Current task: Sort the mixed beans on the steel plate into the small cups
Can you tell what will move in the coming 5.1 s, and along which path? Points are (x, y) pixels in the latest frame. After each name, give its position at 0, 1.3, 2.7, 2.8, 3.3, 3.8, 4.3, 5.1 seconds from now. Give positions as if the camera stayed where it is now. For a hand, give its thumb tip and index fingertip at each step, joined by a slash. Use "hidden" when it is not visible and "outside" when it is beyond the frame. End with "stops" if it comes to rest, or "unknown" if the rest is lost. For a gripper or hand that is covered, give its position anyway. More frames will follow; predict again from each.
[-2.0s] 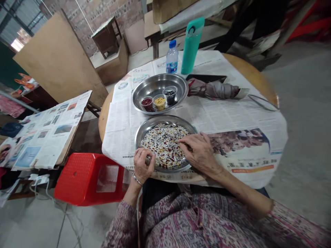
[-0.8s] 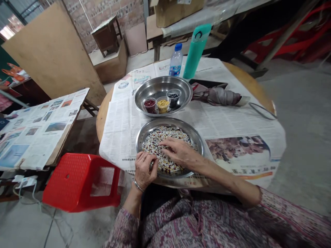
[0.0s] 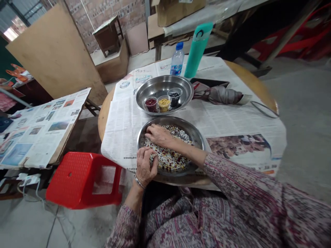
right hand: (147, 134)/(148, 134) (159, 142)/(152, 141) (162, 148)/(160, 149) (167, 144)/(164, 145) (179, 135)/(174, 136) (169, 138)/(165, 137) (155, 142)/(155, 142) (165, 136)/(162, 136)

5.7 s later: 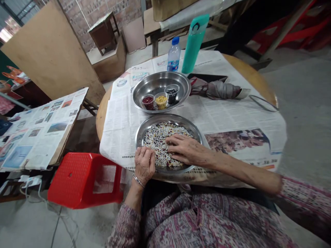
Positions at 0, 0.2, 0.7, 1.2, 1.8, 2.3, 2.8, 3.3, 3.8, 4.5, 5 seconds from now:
pinch of red beans: hidden hidden hidden hidden hidden hidden (158, 134) (148, 97) (146, 99) hidden hidden
right hand: (171, 155)/(169, 154) (174, 143)/(170, 141) (164, 136)/(158, 135) (158, 145)/(155, 146) (164, 147)/(163, 149) (165, 148)/(166, 150) (161, 134)/(158, 136) (150, 98)/(149, 100) (149, 100)/(148, 101) unknown

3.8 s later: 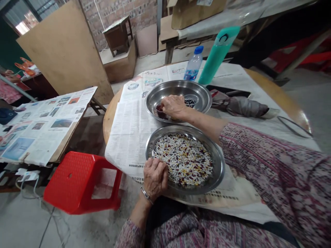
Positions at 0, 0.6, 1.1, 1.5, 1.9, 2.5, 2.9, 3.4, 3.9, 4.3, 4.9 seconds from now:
left hand: (166, 168)/(169, 170) (167, 168)/(169, 171) (168, 167)/(170, 169) (176, 176)/(173, 167) (171, 154)/(173, 153) (181, 161)/(183, 160) (192, 169)/(194, 167) (176, 173)/(174, 158) (192, 155)/(195, 152) (176, 143)/(177, 142) (182, 160)/(184, 163)

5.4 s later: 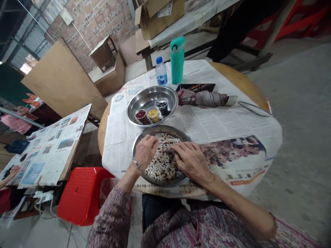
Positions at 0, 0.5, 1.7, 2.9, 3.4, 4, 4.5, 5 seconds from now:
pinch of small beans: (157, 140) (152, 112) hidden hidden hidden hidden hidden hidden
left hand: (160, 142)/(159, 143) (151, 112)/(155, 113) (157, 127)/(158, 128) (163, 160)/(171, 159) (173, 160)/(178, 157) (153, 148)/(154, 148) (169, 159)/(174, 157) (170, 148)/(168, 138)

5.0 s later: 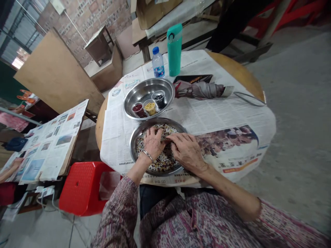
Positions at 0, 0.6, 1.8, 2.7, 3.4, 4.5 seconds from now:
left hand: (166, 140)/(164, 131) (161, 146)/(167, 148) (155, 143)/(153, 136) (157, 154)/(153, 150) (164, 144)/(165, 138) (157, 136)/(157, 135)

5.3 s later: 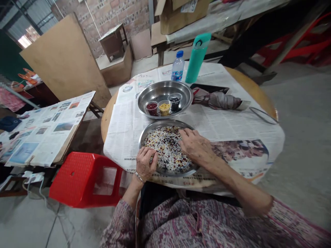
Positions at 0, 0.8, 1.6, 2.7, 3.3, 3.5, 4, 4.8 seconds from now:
right hand: (182, 140)/(178, 133) (156, 147)/(151, 146) (183, 152)/(183, 148) (173, 148)/(169, 147) (161, 155)/(159, 154) (162, 155)/(160, 155) (170, 140)/(168, 140) (177, 148)/(178, 151)

